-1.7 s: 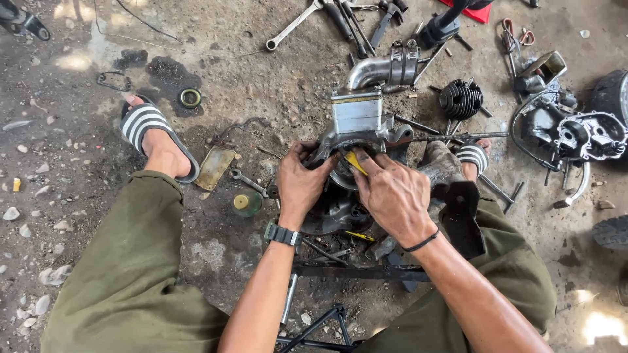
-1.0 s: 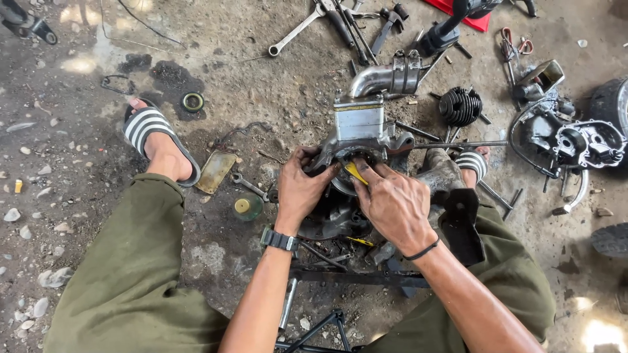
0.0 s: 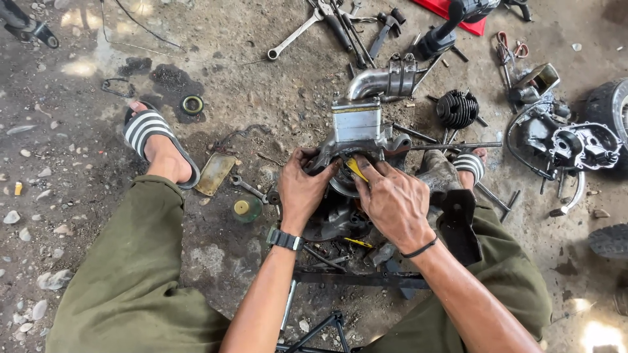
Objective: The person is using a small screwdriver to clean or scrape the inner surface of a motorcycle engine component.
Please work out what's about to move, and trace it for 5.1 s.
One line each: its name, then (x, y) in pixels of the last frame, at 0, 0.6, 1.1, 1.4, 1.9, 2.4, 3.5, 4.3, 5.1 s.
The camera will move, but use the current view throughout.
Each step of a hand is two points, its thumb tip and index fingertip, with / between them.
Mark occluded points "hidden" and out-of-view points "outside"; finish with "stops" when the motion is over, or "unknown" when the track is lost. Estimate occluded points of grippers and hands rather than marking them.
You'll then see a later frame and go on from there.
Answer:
yellow-handled scraping tool: (356, 170) (352, 175) (352, 173) (350, 175) (353, 173) (371, 179) (367, 196) (353, 169) (361, 175)
left hand: (341, 165)/(319, 155) (338, 169)/(319, 155) (337, 167)/(318, 155) (337, 169)/(318, 155) (337, 169)/(318, 154) (337, 173)/(316, 155) (283, 205)/(291, 194) (326, 184)/(308, 162) (329, 179)/(313, 156)
right hand: (359, 176)/(359, 162) (355, 180)/(356, 168) (355, 180)/(354, 165) (354, 179)/(353, 166) (357, 179)/(353, 167) (378, 187)/(377, 174) (374, 210)/(371, 187) (358, 175)/(359, 168) (363, 182)/(366, 170)

